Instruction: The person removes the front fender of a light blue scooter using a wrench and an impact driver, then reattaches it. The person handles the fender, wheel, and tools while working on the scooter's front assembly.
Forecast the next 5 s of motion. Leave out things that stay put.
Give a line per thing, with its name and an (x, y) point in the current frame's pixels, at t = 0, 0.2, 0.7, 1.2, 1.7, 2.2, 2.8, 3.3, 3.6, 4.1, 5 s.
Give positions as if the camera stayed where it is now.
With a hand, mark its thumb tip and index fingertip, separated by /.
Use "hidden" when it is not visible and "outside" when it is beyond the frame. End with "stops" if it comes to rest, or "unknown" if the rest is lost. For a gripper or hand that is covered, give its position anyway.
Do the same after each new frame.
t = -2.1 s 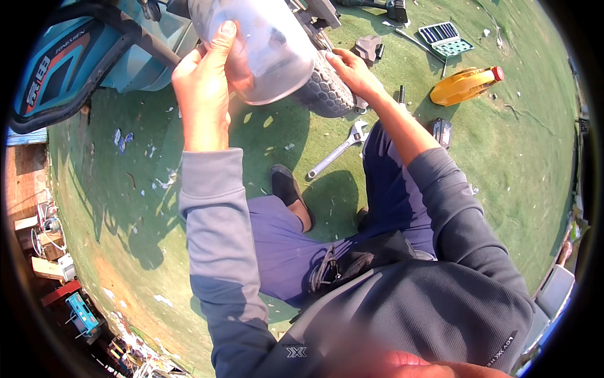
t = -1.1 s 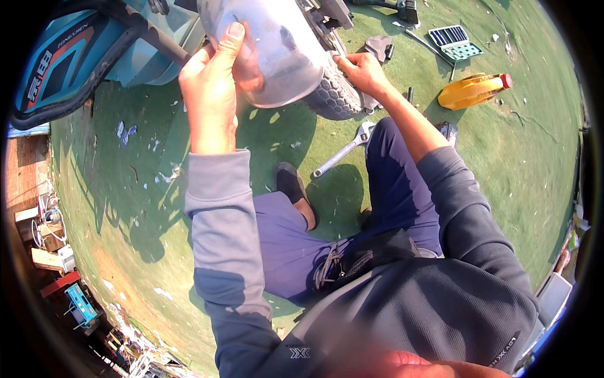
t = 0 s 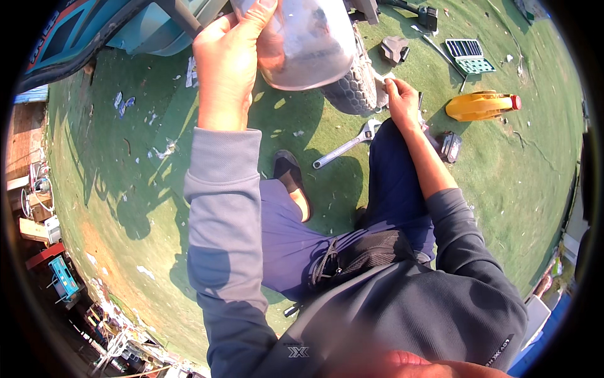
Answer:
chrome front fender: (302, 40) (301, 40) (287, 37) (285, 37) (286, 37) (259, 24) outside outside outside hidden hidden
scooter front wheel: (355, 76) (355, 76) (355, 76) (355, 76) (355, 76) (352, 41) (341, 29) (339, 31) (335, 31) (329, 30) (329, 30)
left hand: outside/(271, 10) outside/(270, 12) (258, 3)/(261, 16) (256, 3)/(260, 16) (255, 5)/(260, 17) (236, 13)/(244, 23) (261, 2)/(205, 7) (298, 15)/(209, 1) (298, 14)/(211, 1) unknown
right hand: (388, 79)/(384, 79) (389, 80)/(385, 82) (388, 81)/(384, 84) (388, 81)/(385, 85) (389, 82)/(385, 85) (388, 79)/(384, 83) (370, 81)/(365, 85) (367, 82)/(363, 85) (370, 82)/(365, 85) (373, 82)/(367, 87) (375, 83)/(370, 87)

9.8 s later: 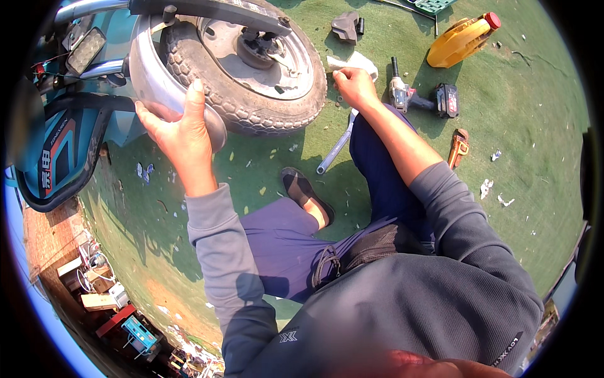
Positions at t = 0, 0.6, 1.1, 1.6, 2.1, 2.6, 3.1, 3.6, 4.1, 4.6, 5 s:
chrome front fender: (158, 86) (159, 86) (159, 86) (159, 85) (159, 84) (160, 83) (157, 86) (151, 83) (159, 84) (169, 82) (177, 85)
scooter front wheel: (247, 62) (247, 62) (247, 62) (247, 62) (247, 62) (247, 62) (247, 62) (247, 62) (251, 58) (255, 64) (246, 80)
cordless impact driver: (421, 100) (421, 100) (421, 100) (421, 100) (421, 100) (421, 100) (423, 98) (422, 99) (425, 98) (401, 71) (344, 51)
right hand: (335, 73)/(335, 78) (335, 73)/(335, 79) (334, 74)/(335, 80) (334, 74)/(335, 79) (334, 74)/(335, 79) (381, 67)/(381, 69) (416, 108)/(418, 98) (414, 106)/(416, 97) (414, 101)/(418, 94) (390, 49)/(395, 52) (350, 9)/(354, 22)

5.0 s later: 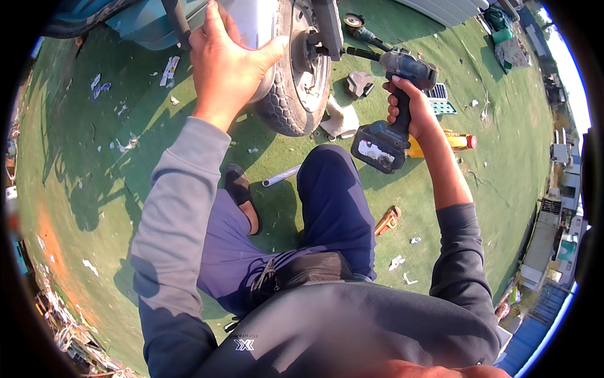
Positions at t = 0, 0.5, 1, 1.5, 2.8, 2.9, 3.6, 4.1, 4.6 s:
chrome front fender: (250, 24) (253, 30) (258, 36) (259, 42) (267, 37) (266, 36) (245, 69) stops
scooter front wheel: (294, 68) (295, 72) (292, 71) (292, 71) (265, 104) (263, 106) (238, 109) (244, 105) (249, 99)
cordless impact driver: (398, 106) (401, 93) stops
left hand: (282, 43)/(210, 5) (284, 44)/(214, 5) (286, 47)/(217, 7) (277, 41)/(218, 3) (276, 37)/(204, 1) (274, 36)/(202, 1) (253, 30)/outside (254, 34)/outside (261, 34)/outside
right hand: (394, 78)/(386, 88) (399, 68)/(392, 80) (396, 74)/(391, 82) (395, 70)/(397, 79) (399, 73)/(400, 81) stops

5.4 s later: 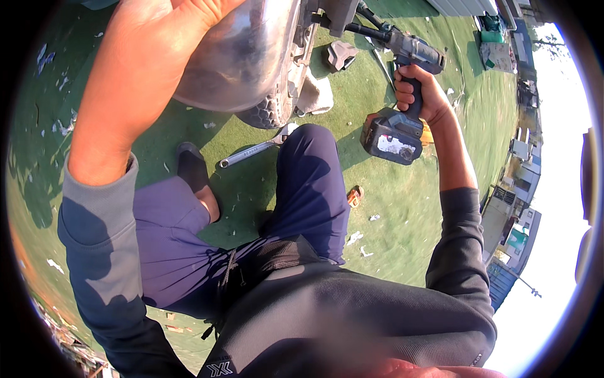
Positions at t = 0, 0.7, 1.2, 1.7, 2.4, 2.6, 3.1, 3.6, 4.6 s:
chrome front fender: hidden hidden (235, 65) (237, 66) (236, 61) (252, 56) (272, 31) outside outside
scooter front wheel: hidden hidden (255, 109) (231, 123) (225, 124) (238, 121) (251, 131) (232, 32) (229, 33)
cordless impact driver: (408, 94) (406, 95) (408, 96) (407, 93) (408, 94) (408, 95) (403, 88) (437, 51) hidden
right hand: (403, 68)/(402, 78) (404, 69)/(403, 79) (403, 67)/(402, 77) (402, 65)/(400, 74) (406, 68)/(403, 77) (404, 67)/(402, 77) (391, 62)/(402, 75) (404, 55)/(410, 64) (411, 63)/(417, 76)

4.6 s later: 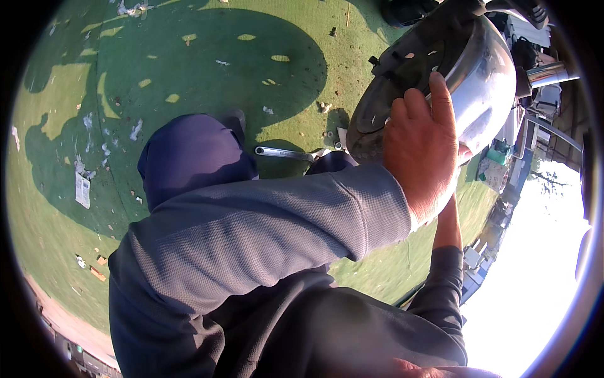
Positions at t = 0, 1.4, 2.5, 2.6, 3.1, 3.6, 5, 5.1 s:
chrome front fender: (481, 90) (436, 100) (431, 88) (435, 90) (429, 94) (433, 85) (436, 72) (436, 72)
scooter front wheel: (401, 80) (424, 154) (423, 149) (423, 149) (423, 149) (436, 142) (445, 126) (445, 126)
left hand: (457, 147)/(426, 76) (448, 113)/(427, 84) (440, 105)/(422, 71) (448, 109)/(429, 72) (441, 106)/(422, 75) (440, 102)/(425, 57) (436, 107)/(412, 43) (436, 108)/(412, 44)
right hand: (442, 152)/(441, 162) (429, 145)/(427, 161) stops

